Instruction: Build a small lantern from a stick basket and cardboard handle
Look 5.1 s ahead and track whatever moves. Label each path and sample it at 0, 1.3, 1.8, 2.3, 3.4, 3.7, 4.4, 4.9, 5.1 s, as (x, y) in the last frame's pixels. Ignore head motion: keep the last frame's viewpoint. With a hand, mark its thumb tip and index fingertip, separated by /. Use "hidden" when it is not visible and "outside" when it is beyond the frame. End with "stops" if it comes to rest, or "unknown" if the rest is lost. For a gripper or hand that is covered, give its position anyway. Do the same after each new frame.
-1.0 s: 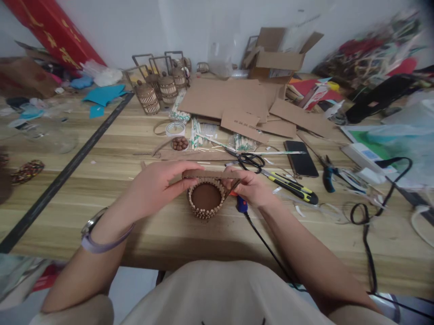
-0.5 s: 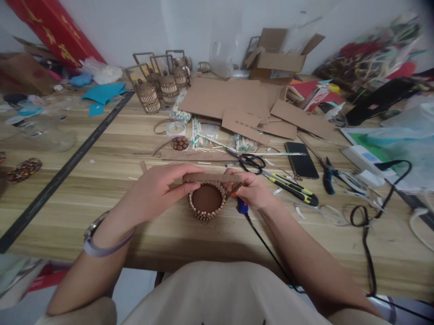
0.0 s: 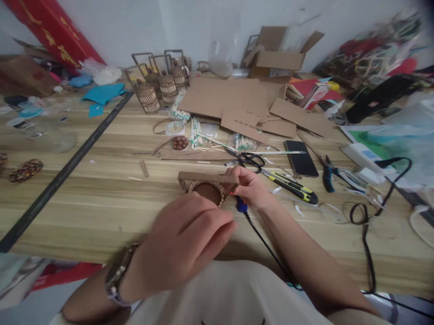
stick basket with cardboard handle: (207, 191) (200, 183) stops
left hand: (224, 211)/(227, 213) (225, 191)/(228, 193) (227, 193)/(228, 193) (226, 192)/(227, 194) (221, 190)/(226, 190) stops
right hand: (231, 192)/(235, 188) (238, 191)/(232, 192) (233, 179)/(237, 195) (235, 181)/(235, 193) (229, 193)/(237, 183) (231, 196)/(237, 185) (229, 191)/(240, 184) (228, 189)/(239, 187) (233, 190)/(242, 189)

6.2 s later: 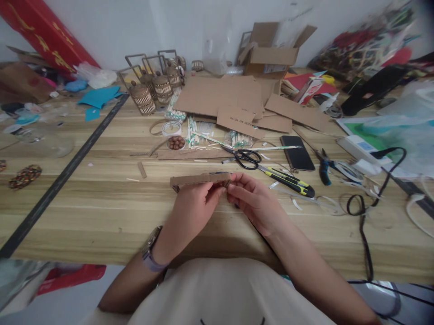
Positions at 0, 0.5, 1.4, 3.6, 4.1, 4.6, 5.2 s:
stick basket with cardboard handle: (194, 181) (202, 196) (199, 196) (139, 131) stops
blue hot glue gun: (234, 176) (234, 176) (234, 176) (234, 176) (235, 180) (255, 199) (286, 194)
left hand: (218, 186)/(223, 185) (176, 205)/(184, 194) (183, 183)/(183, 163) (125, 105)/(125, 105) (176, 152)/(178, 146) (187, 178)/(189, 176) (200, 191)/(200, 188)
right hand: (226, 185)/(228, 181) (222, 187)/(221, 184) (238, 180)/(234, 178) unknown

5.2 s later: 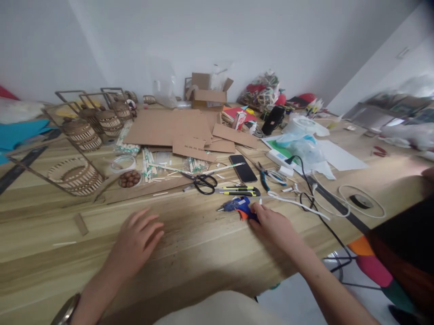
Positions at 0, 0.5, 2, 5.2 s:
large cardboard sheet: (166, 127) (166, 127) (166, 127) (169, 78)
small cardboard piece with printed text: (191, 147) (191, 147) (191, 147) (189, 99)
left hand: (161, 231)/(162, 226) (179, 233)/(185, 230) (186, 236)/(190, 238) (182, 153)/(183, 154)
right hand: (252, 218)/(252, 215) (221, 168)/(222, 172) (194, 167)/(195, 167) (205, 112)/(205, 107)

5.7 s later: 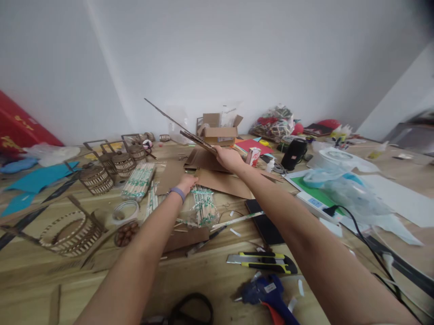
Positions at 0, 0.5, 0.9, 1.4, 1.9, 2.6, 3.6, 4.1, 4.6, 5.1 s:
blue hot glue gun: (267, 295) (267, 295) (267, 295) (267, 295) (267, 295) (267, 295) (261, 281) (253, 281) (248, 295) (242, 316)
black scissors: (183, 312) (183, 312) (183, 312) (183, 312) (179, 289) (168, 229) stops
rectangular cardboard sheet: (157, 202) (143, 232) (131, 318) (229, 232) (289, 276) outside stops
large cardboard sheet: (180, 125) (177, 158) (177, 171) stops
small cardboard piece with printed text: (198, 141) (201, 167) (204, 179) stops
long narrow cardboard strip: (178, 242) (178, 242) (178, 242) (178, 242) (178, 242) (178, 242) (178, 242) (178, 242) (178, 242) (153, 251)
right hand: (218, 156)/(215, 149) (211, 175)/(208, 168) (196, 228)/(194, 221) (272, 254)/(269, 236) (344, 298)/(332, 273) outside/(241, 313) (270, 288)/(270, 282) (259, 271)/(266, 269) (192, 243)/(195, 237) (191, 236)/(196, 236)

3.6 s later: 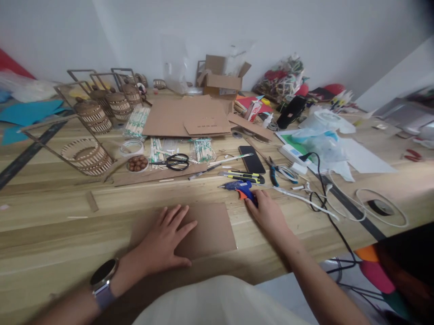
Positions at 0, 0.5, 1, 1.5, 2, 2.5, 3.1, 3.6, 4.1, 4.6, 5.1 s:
rectangular cardboard sheet: (190, 232) (190, 232) (190, 232) (190, 232) (190, 232) (185, 210) (182, 208) stops
long narrow cardboard strip: (157, 176) (157, 176) (157, 176) (159, 177) (190, 212) (188, 221) (183, 222) stops
left hand: (189, 266)/(195, 223) (190, 259)/(195, 218) (192, 259)/(197, 218) (195, 259)/(196, 217) (172, 252)/(175, 223) (163, 244)/(166, 212) (145, 246)/(151, 232) (134, 244)/(149, 235) (135, 245)/(147, 234) (133, 246)/(147, 235) (133, 248)/(146, 236)
right hand: (248, 198)/(249, 197) (243, 189)/(247, 189) (193, 173)/(196, 170) (193, 166)/(197, 169) (225, 217)/(216, 216) (220, 227)/(213, 214) (225, 217)/(213, 211) (230, 216)/(216, 210) (233, 218)/(217, 210) (234, 220)/(218, 210) (230, 218)/(218, 209)

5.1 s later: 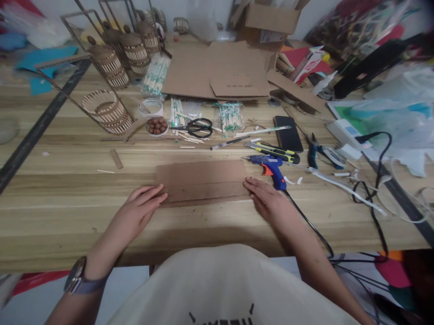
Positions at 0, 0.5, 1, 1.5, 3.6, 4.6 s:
long narrow cardboard strip: (203, 191) (205, 192) (205, 192) (205, 192) (218, 192) (219, 187)
left hand: (156, 206)/(167, 197) (156, 205)/(168, 197) (156, 205)/(167, 196) (156, 205)/(168, 196) (195, 201)/(200, 194) (193, 200)/(199, 188)
right hand: (253, 194)/(240, 183) (253, 195)/(240, 184) (257, 197)/(241, 186) (258, 199)/(240, 186) (248, 195)/(240, 185) (253, 252)/(244, 243)

